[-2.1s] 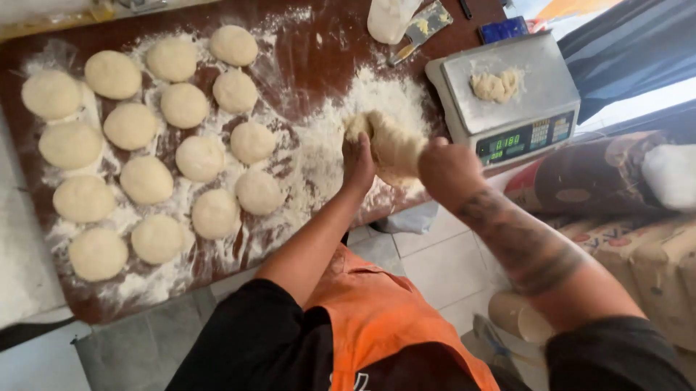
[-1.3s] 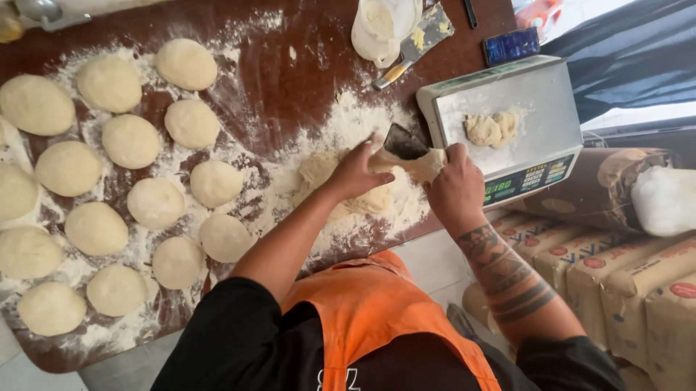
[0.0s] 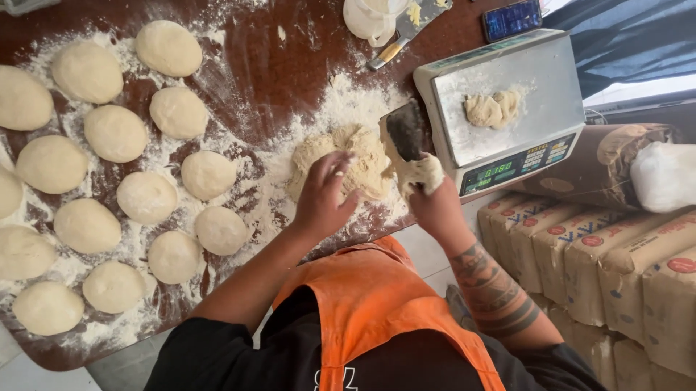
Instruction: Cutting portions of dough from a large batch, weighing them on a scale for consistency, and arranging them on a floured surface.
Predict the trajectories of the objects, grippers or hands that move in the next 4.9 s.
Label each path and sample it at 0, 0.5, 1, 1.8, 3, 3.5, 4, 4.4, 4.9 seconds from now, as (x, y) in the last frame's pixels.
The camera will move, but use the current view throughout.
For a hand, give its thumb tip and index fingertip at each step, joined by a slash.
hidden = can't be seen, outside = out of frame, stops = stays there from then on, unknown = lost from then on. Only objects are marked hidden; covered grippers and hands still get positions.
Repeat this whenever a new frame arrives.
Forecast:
large lump of dough: (343, 163) (329, 165) (329, 165) (329, 165) (332, 162) (346, 161) (347, 159) (351, 162) (359, 161)
dark metal dough scraper: (407, 135) (399, 149) (392, 162) (407, 139) (396, 177) (429, 193) (450, 191) (453, 202) (450, 200)
left hand: (358, 188)/(353, 157) (392, 191)/(414, 178) (385, 211)/(403, 197) (396, 199)/(394, 195) (386, 182)/(374, 133) (365, 172)/(359, 142) (364, 177)/(365, 157) (371, 214)/(376, 155) (373, 148)/(365, 135)
right hand: (409, 187)/(418, 160) (405, 192)/(408, 184) (405, 196)/(417, 174) (399, 187)/(422, 147) (406, 208)/(410, 202) (438, 224)/(435, 216) (454, 223)/(449, 216) (456, 233)/(451, 226) (453, 231)/(447, 225)

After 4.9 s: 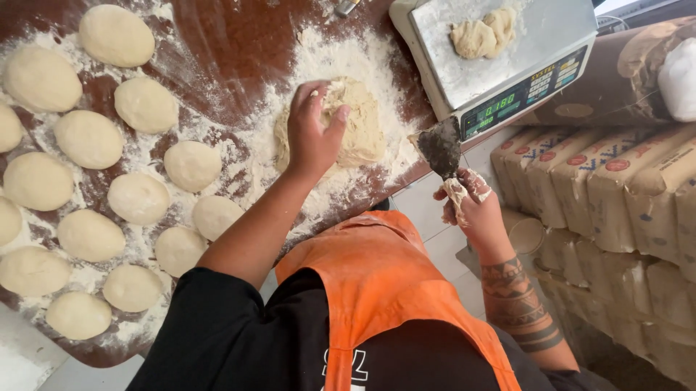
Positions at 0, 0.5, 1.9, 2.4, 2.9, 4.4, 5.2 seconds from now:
dark metal dough scraper: (442, 150) (435, 147) (410, 147) (436, 98) (436, 113) (438, 129) (412, 93)
left hand: (347, 107)/(335, 93) (344, 118)/(351, 110) (312, 184)/(300, 163) (301, 182)/(288, 162) (290, 189)/(273, 172) (307, 249)/(280, 245) (300, 237)/(274, 232)
right hand: (448, 183)/(442, 178) (440, 183)/(436, 177) (420, 171)/(428, 166) (427, 149)/(437, 129) (444, 158)/(455, 136) (460, 153)/(455, 135) (443, 120)/(442, 103)

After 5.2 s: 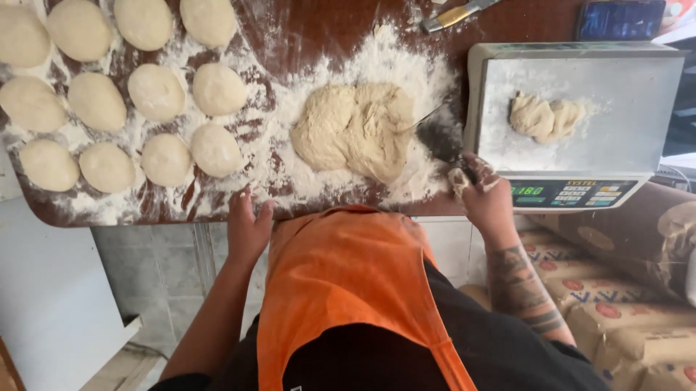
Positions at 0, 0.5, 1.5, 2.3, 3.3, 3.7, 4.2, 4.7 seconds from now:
large lump of dough: (355, 129) (355, 129) (355, 129) (355, 149) (350, 153) (354, 171) (354, 134) (358, 132)
dark metal dough scraper: (444, 138) (529, 91) (394, 22) stops
left hand: (271, 211)/(252, 193) (278, 207)/(259, 191) (287, 187)/(268, 175) (333, 167)/(333, 154) (344, 187)/(339, 175) (347, 191)/(358, 151) (338, 174)/(340, 142) (349, 170)/(357, 126)
right hand: (459, 179)/(467, 163) (500, 152)/(499, 145) (413, 87)/(418, 69) (392, 187)/(390, 175) (387, 195)/(394, 181) (379, 184)/(384, 171) (391, 168)/(398, 155) (369, 174)/(361, 134)

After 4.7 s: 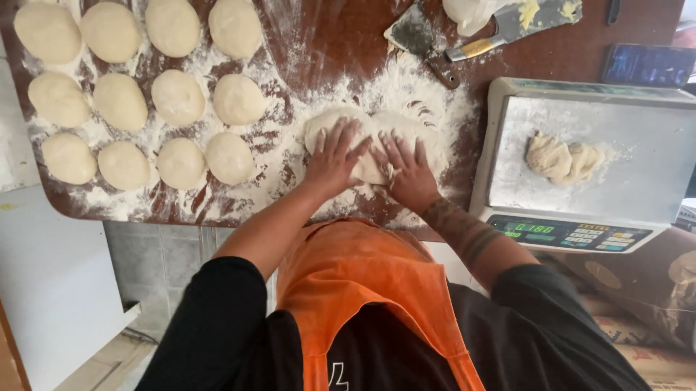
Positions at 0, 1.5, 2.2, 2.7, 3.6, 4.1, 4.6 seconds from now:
large lump of dough: (370, 143) (367, 137) (367, 165) (365, 149) (360, 134) (362, 150) (367, 68)
left hand: (358, 182)/(369, 140) (342, 194)/(351, 171) (353, 169)/(349, 138) (336, 200)/(330, 167) (336, 168)/(330, 145) (348, 169)/(347, 137) (346, 104)/(345, 77)
right hand: (378, 187)/(373, 147) (398, 191)/(396, 167) (385, 169)/(391, 149) (401, 187)/(405, 172) (405, 164)/(416, 155) (397, 165)/(397, 155) (413, 103)/(410, 88)

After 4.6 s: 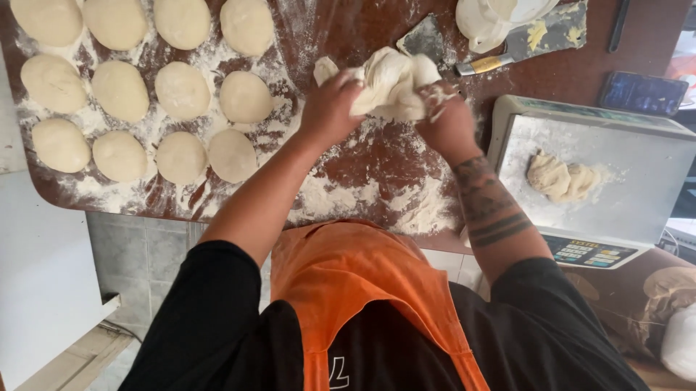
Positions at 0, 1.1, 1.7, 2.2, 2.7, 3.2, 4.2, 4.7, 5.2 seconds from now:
large lump of dough: (383, 85) (370, 153) (375, 143) (373, 164) (371, 153) (374, 156) (375, 138) (377, 153) (379, 177)
left hand: (358, 117)/(359, 91) (351, 200)/(353, 174) (353, 155)/(353, 130) (359, 195)/(371, 149) (353, 208)/(359, 183) (358, 161)/(356, 143) (346, 199)/(347, 183) (362, 157)/(366, 132) (344, 212)/(346, 171)
right hand: (423, 121)/(421, 106) (403, 195)/(408, 185) (400, 159)/(403, 139) (385, 190)/(387, 152) (409, 206)/(409, 192) (384, 154)/(394, 141) (405, 197)/(409, 177) (395, 157)/(402, 144) (398, 207)/(405, 176)

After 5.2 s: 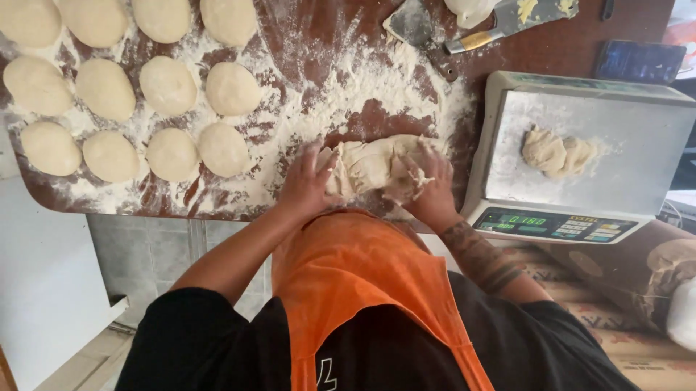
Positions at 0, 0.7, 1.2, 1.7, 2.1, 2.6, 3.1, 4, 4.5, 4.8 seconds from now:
large lump of dough: (372, 165) (387, 176) (375, 174) (379, 139) (365, 101) (369, 88) (375, 162) (366, 111) (361, 154) (360, 158)
left hand: (339, 203)/(338, 160) (349, 196)/(352, 167) (352, 206)/(349, 173) (368, 177)/(365, 148) (347, 88)/(333, 75) (347, 97)/(351, 75) (346, 192)/(344, 159) (339, 138)/(336, 121) (344, 184)/(351, 157) (349, 199)/(356, 150)
right hand: (393, 194)/(398, 162) (417, 202)/(432, 181) (378, 176)/(389, 137) (380, 179)/(380, 138) (386, 97)/(390, 88) (389, 103)/(383, 74) (399, 202)/(400, 175) (402, 149)/(407, 144) (380, 185)/(385, 168) (387, 180)/(369, 147)

